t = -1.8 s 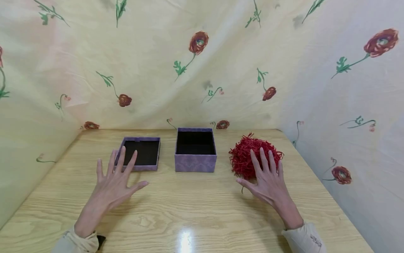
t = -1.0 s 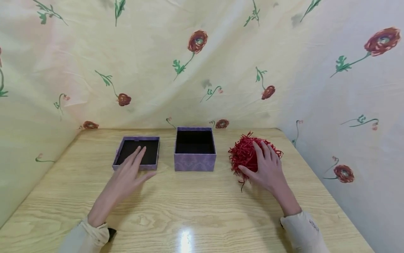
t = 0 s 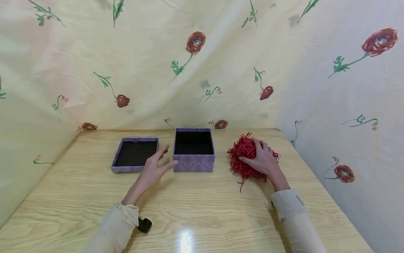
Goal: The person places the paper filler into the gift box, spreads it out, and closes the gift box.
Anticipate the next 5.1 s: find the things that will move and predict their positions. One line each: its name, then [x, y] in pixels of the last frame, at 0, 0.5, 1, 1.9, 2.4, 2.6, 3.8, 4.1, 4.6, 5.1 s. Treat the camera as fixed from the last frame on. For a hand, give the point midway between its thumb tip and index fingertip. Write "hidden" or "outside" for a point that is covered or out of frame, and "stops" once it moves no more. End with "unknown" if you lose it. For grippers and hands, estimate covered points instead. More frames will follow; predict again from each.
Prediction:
red shredded paper filler: [251, 157] [250, 157] [250, 157] [251, 154] [252, 152] [252, 148] [239, 133] [230, 130] [212, 128] [201, 129]
right hand: [253, 147] [253, 150] [255, 150] [261, 148] [264, 145] [264, 143] [250, 127] [243, 124] [225, 122] [212, 121]

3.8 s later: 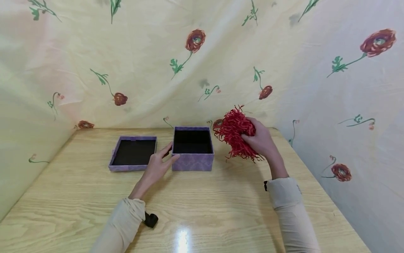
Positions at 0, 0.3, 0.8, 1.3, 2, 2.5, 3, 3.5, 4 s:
red shredded paper filler: [238, 133] [229, 129] [211, 128] [200, 128] [192, 130] [190, 133] [189, 136] [186, 140] [186, 140]
right hand: [250, 127] [242, 123] [224, 121] [211, 121] [203, 124] [202, 127] [200, 132] [196, 140] [193, 131]

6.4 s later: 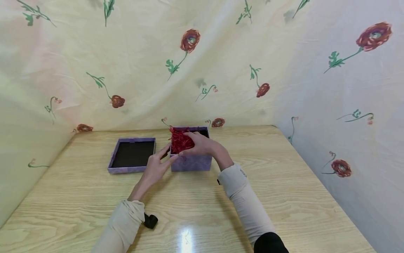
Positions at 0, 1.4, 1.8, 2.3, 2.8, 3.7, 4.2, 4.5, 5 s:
right hand: [189, 142] [188, 143] [187, 135] [180, 141] [183, 144] [188, 132] [187, 138] stops

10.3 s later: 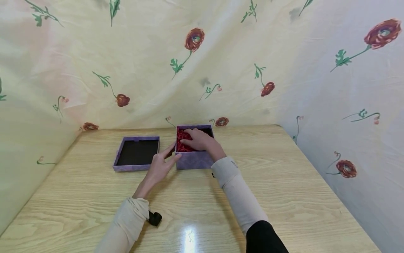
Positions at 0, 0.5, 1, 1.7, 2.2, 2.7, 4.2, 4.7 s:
purple gift box lid: [138, 153] [138, 153] [138, 153] [138, 153] [138, 153] [137, 152] [134, 151] [132, 147]
left hand: [185, 147] [173, 143] [140, 140] [126, 147] [123, 155] [124, 159] [123, 158] [122, 153]
right hand: [189, 135] [187, 131] [167, 139] [155, 152] [158, 156] [157, 161] [155, 157] [155, 150]

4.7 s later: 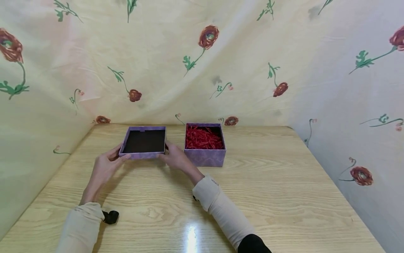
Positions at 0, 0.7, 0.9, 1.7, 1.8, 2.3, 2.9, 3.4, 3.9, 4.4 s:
purple gift box lid: [143, 142] [145, 134] [148, 131] [176, 121] [179, 121] [192, 119] [201, 118] [204, 114] [200, 115] [205, 116]
left hand: [133, 148] [134, 141] [137, 137] [164, 127] [167, 126] [181, 124] [189, 123] [192, 123] [188, 119] [188, 121]
right hand: [165, 147] [169, 138] [171, 135] [198, 127] [201, 126] [212, 126] [223, 124] [225, 119] [225, 119] [234, 115]

